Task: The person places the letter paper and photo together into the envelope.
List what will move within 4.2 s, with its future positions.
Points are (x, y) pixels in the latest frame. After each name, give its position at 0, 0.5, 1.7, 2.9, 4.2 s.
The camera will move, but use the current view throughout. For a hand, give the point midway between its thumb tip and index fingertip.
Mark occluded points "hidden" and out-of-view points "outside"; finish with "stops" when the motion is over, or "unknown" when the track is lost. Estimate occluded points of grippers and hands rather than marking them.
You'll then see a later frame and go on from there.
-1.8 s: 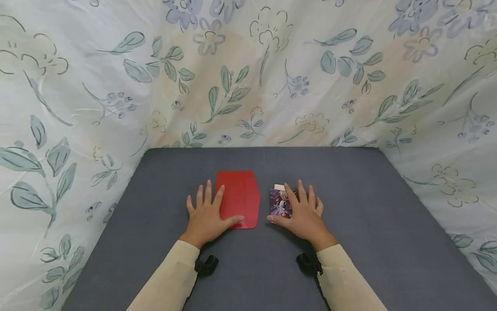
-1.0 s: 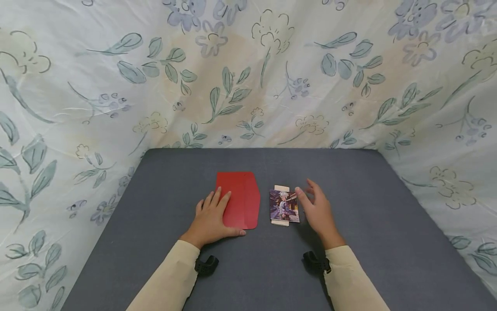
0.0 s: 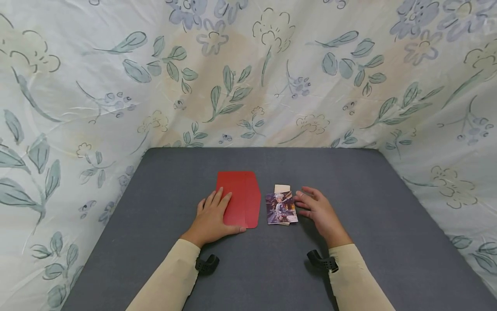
purple illustrated photo: (282, 208) (277, 209) (278, 204) (266, 212) (261, 215)
right hand: (303, 189) (296, 195) (295, 198) (280, 204) (276, 208)

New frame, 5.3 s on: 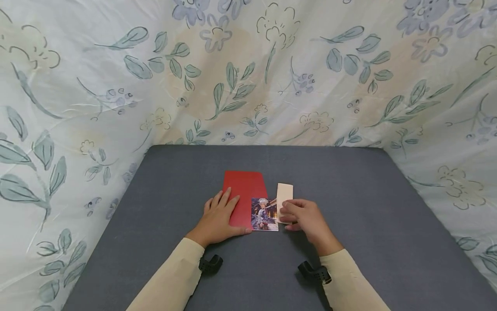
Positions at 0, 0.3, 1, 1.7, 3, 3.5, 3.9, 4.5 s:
purple illustrated photo: (265, 214) (263, 214) (262, 214) (258, 216) (255, 213) stops
right hand: (284, 204) (284, 205) (284, 206) (282, 209) (267, 215) (267, 212) (268, 208) (267, 207)

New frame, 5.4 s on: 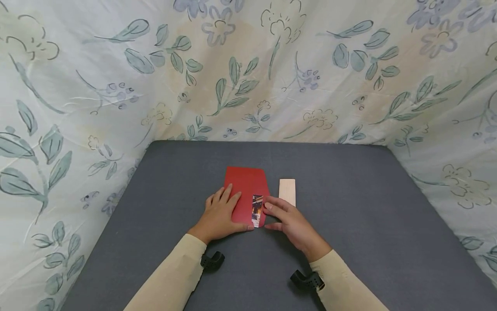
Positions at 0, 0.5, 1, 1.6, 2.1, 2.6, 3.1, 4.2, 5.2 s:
folded cream letter paper: (287, 198) (287, 198) (287, 198) (287, 198) (287, 198) (287, 198) (287, 198) (283, 199) (270, 198)
right hand: (266, 202) (268, 198) (269, 194) (273, 191) (272, 193) (288, 189) (306, 186) (292, 200) (279, 195)

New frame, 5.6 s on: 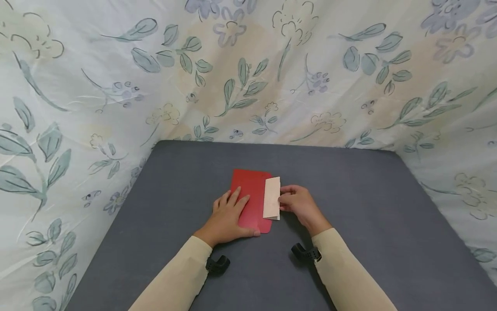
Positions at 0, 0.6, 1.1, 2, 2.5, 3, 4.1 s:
folded cream letter paper: (272, 198) (267, 195) (267, 192) (266, 194) (264, 192) (264, 191) hidden
right hand: (281, 194) (275, 192) (273, 190) (273, 189) (268, 187) (267, 187) (278, 188)

